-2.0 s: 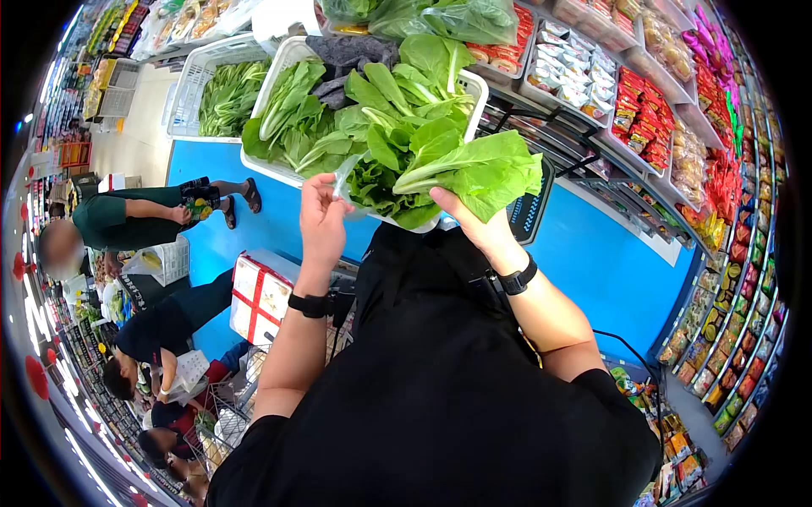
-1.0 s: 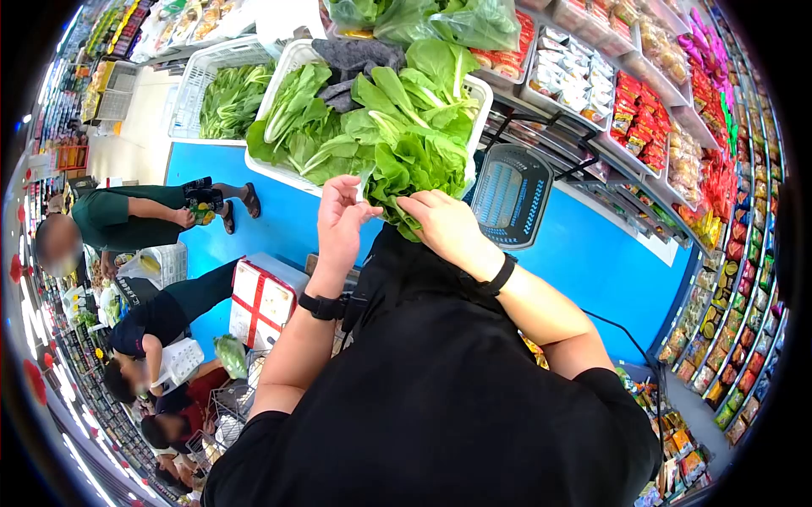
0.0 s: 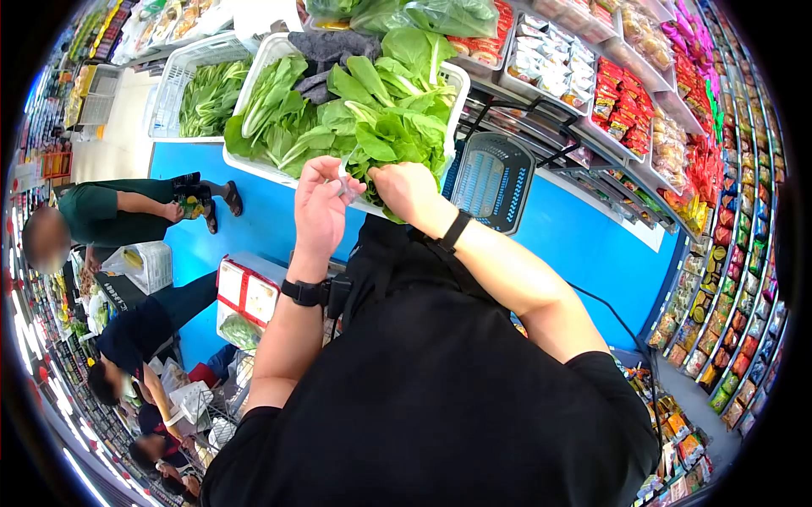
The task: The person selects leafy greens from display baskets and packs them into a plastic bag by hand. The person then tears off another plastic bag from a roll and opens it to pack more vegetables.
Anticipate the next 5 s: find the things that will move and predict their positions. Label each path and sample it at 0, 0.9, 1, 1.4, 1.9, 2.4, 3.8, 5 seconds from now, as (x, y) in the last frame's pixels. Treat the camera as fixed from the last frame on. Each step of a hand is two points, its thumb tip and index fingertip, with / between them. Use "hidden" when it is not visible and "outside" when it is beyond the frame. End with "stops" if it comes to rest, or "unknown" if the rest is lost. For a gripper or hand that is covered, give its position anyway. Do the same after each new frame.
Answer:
clear plastic bag of leafy greens: (391, 158) (385, 154) (399, 158) (391, 178) (360, 174) (361, 173) (272, 123) (256, 127)
left hand: (334, 179)/(335, 156) (316, 165)/(315, 143) (351, 174)/(348, 154) (349, 184)/(347, 174) (278, 161)/(284, 152) (314, 222)/(346, 205) (211, 100)/(209, 113) (193, 104)/(195, 111)
right hand: (388, 188)/(383, 180) (445, 152)/(449, 156) (454, 158)/(458, 162) (457, 179)/(460, 176) (450, 167)/(451, 175) (440, 170)/(438, 177) (344, 171)/(353, 169) (397, 170)/(404, 169)

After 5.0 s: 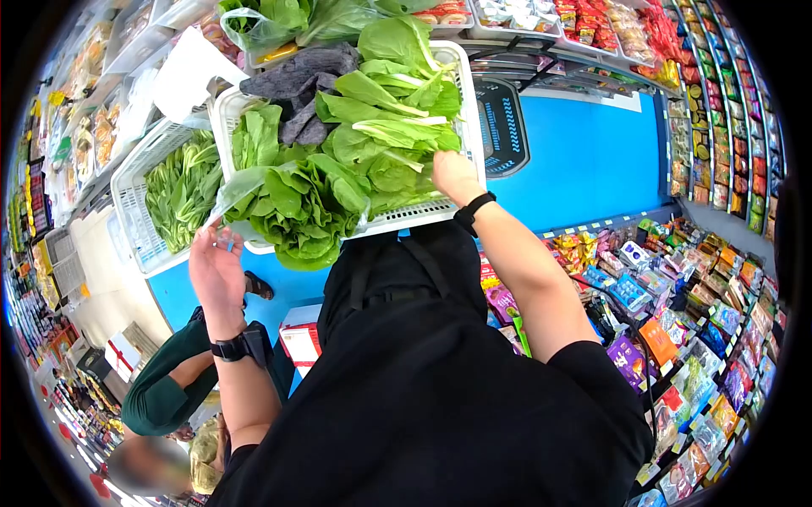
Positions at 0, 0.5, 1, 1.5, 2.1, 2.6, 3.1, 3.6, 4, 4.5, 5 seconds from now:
clear plastic bag of leafy greens: (296, 209) (330, 202) (369, 197) (377, 196) (355, 196) (351, 201) (346, 203) (344, 206) stops
bok choy with long white stalks: (384, 123) (392, 127) (390, 115) (386, 91) (360, 67) (359, 66) (339, 74) stops
small bok choy: hidden hidden hidden hidden hidden hidden (412, 108) (393, 109) (411, 117) (392, 38) (410, 55)
left hand: (200, 230)/(209, 236) (262, 238)/(277, 217) (321, 253)/(329, 252) (348, 251)/(352, 251) (342, 246)/(344, 244) (327, 245)/(331, 245) (321, 247)/(328, 245) (322, 259)/(326, 261) (305, 259)/(313, 256) (312, 255)/(320, 259) (312, 251)/(316, 253)
right hand: (441, 169)/(443, 163) (406, 153)/(389, 135) (407, 134)/(399, 120) (405, 111)/(407, 94) (402, 74)/(397, 54) (397, 69)/(390, 35) (425, 131)/(404, 116) (400, 119)/(406, 110) (405, 138)/(397, 131) (422, 47)/(413, 28) (419, 61)/(415, 22)

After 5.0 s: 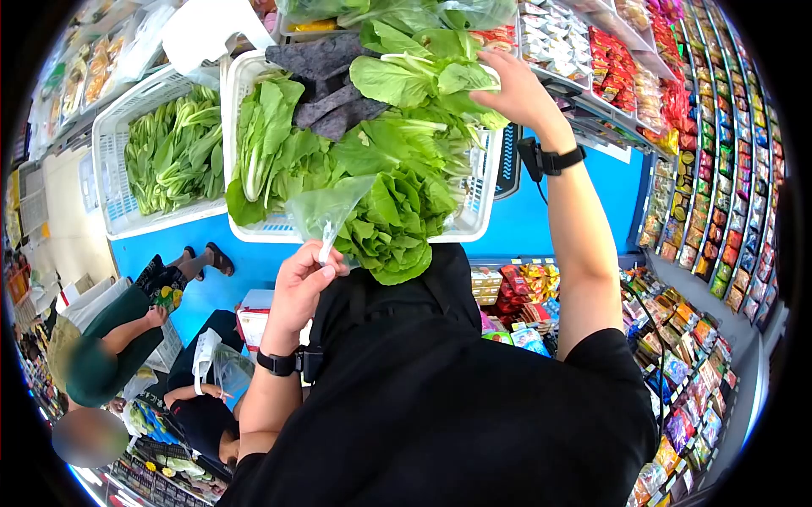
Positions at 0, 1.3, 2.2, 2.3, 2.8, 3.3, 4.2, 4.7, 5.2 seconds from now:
clear plastic bag of leafy greens: (372, 226) (384, 216) (444, 201) (446, 208) (444, 228) stops
long leafy bok choy: (264, 136) (264, 136) (264, 136) (264, 136) (264, 136) (268, 135) (324, 181) stops
large broad-leaved bok choy: hidden hidden hidden hidden hidden hidden (254, 113) (271, 87) (247, 99)
left hand: (331, 265)/(334, 266) (347, 246)/(345, 241) (427, 297)/(431, 279) (429, 296)/(428, 280) (408, 279)/(403, 270) (278, 185)/(251, 165) (257, 175)/(259, 161) (271, 94)/(262, 87) (239, 103)/(224, 98)
right hand: (475, 88)/(483, 46) (459, 191)/(455, 190) (519, 195)/(523, 179) (520, 195)/(523, 183) (517, 216)/(519, 204) (538, 220)/(537, 215) (536, 208)/(535, 206) (546, 233)/(546, 230) (547, 221)/(547, 216)

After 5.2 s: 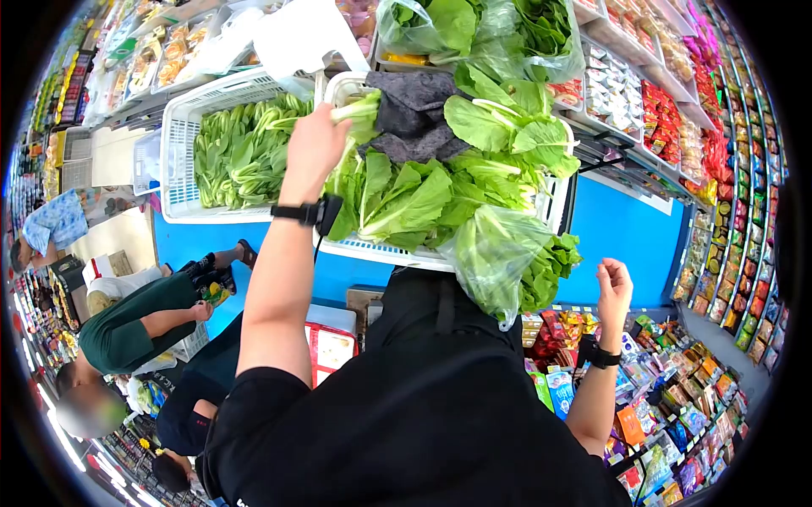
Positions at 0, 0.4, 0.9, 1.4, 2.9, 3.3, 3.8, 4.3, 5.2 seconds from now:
clear plastic bag of leafy greens: (511, 264) (503, 269) (534, 273) (530, 275) (544, 303) (593, 324) (605, 336) (600, 328) (593, 309)
large broad-leaved bok choy: (358, 117) (316, 119) (448, 153) (441, 160) (532, 204) (579, 227) (611, 262) (605, 261) (601, 249)
left hand: (348, 119)/(331, 111) (253, 175)/(258, 168) (438, 270)/(427, 244) (443, 254)/(437, 212) (504, 297)/(485, 246) (551, 301)/(534, 270) (571, 318)/(558, 297) (573, 319)/(557, 302) (568, 311)/(550, 296)
right hand: (602, 264)/(602, 259) (564, 251)/(565, 241) (450, 217)/(450, 188) (461, 232)/(459, 205) (523, 269)/(521, 233) (602, 282)/(618, 275) (607, 300)/(614, 290) (608, 283)/(615, 282) (633, 239)/(641, 224)

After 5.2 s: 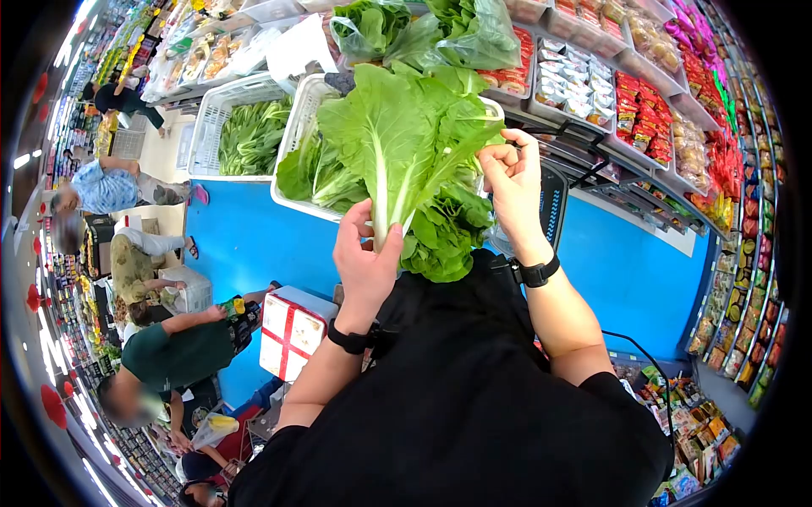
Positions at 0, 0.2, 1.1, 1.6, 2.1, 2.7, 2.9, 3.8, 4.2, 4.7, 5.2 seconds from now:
clear plastic bag of leafy greens: (441, 236) (442, 235) (429, 231) (432, 246) (422, 238) (433, 257) (428, 246) (410, 230) (391, 221) (380, 202) (387, 213)
large broad-leaved bok choy: (400, 142) (407, 145) (361, 144) (486, 172) (524, 210) (430, 214) (438, 231) (403, 241) (401, 242) (384, 216) hidden
left hand: (397, 223)/(370, 200) (395, 217)/(375, 195) (358, 217)/(341, 195) (422, 239)/(426, 204) (369, 245)/(357, 230) (371, 237)/(374, 214) (370, 239)/(378, 218) (359, 259)/(368, 240) (358, 265)/(367, 248) (355, 241)/(349, 230) (331, 218)/(326, 211)
right hand: (482, 151)/(496, 138) (480, 158)/(489, 163) (464, 152)/(466, 155) (500, 185)/(474, 161) (505, 235)/(506, 194) (423, 245)/(426, 216) (439, 268)/(440, 221) (425, 253)/(410, 239) (425, 260)/(406, 238) (388, 235)/(373, 208) (459, 232)/(465, 224)

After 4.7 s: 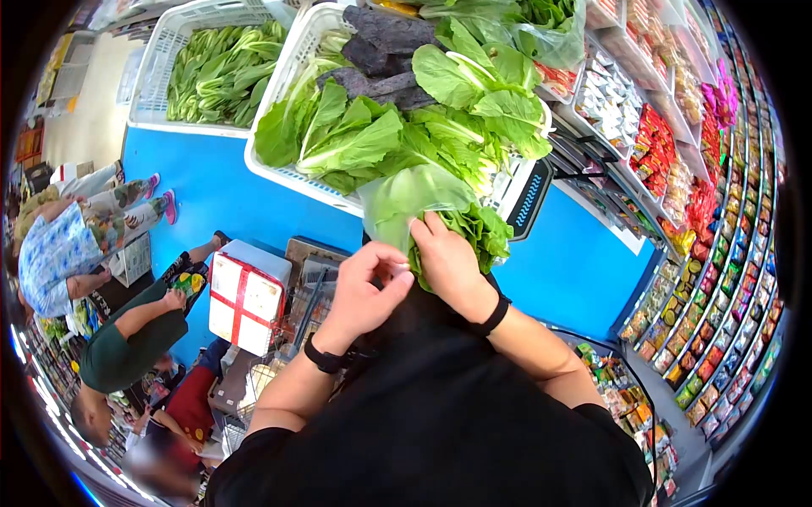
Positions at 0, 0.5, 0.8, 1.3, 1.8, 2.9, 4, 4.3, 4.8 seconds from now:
clear plastic bag of leafy greens: (431, 218) (436, 231) (446, 248) (464, 242) (522, 186) (617, 142) (475, 254) (466, 252) (462, 233)
left hand: (406, 273)/(399, 260) (370, 237)/(364, 227) (382, 250)/(374, 237) (383, 229)/(373, 208) (357, 164)/(356, 124) outside (425, 260)/(431, 254) (414, 286)/(414, 279) (435, 291)/(426, 283)
right hand: (426, 251)/(414, 217) (503, 257)/(506, 245) (508, 253)/(510, 248) (537, 214)/(524, 218) (626, 160)/(634, 179) (751, 129)/(745, 133) (537, 245)/(539, 246) (536, 248)/(538, 249) (525, 250)/(530, 252)

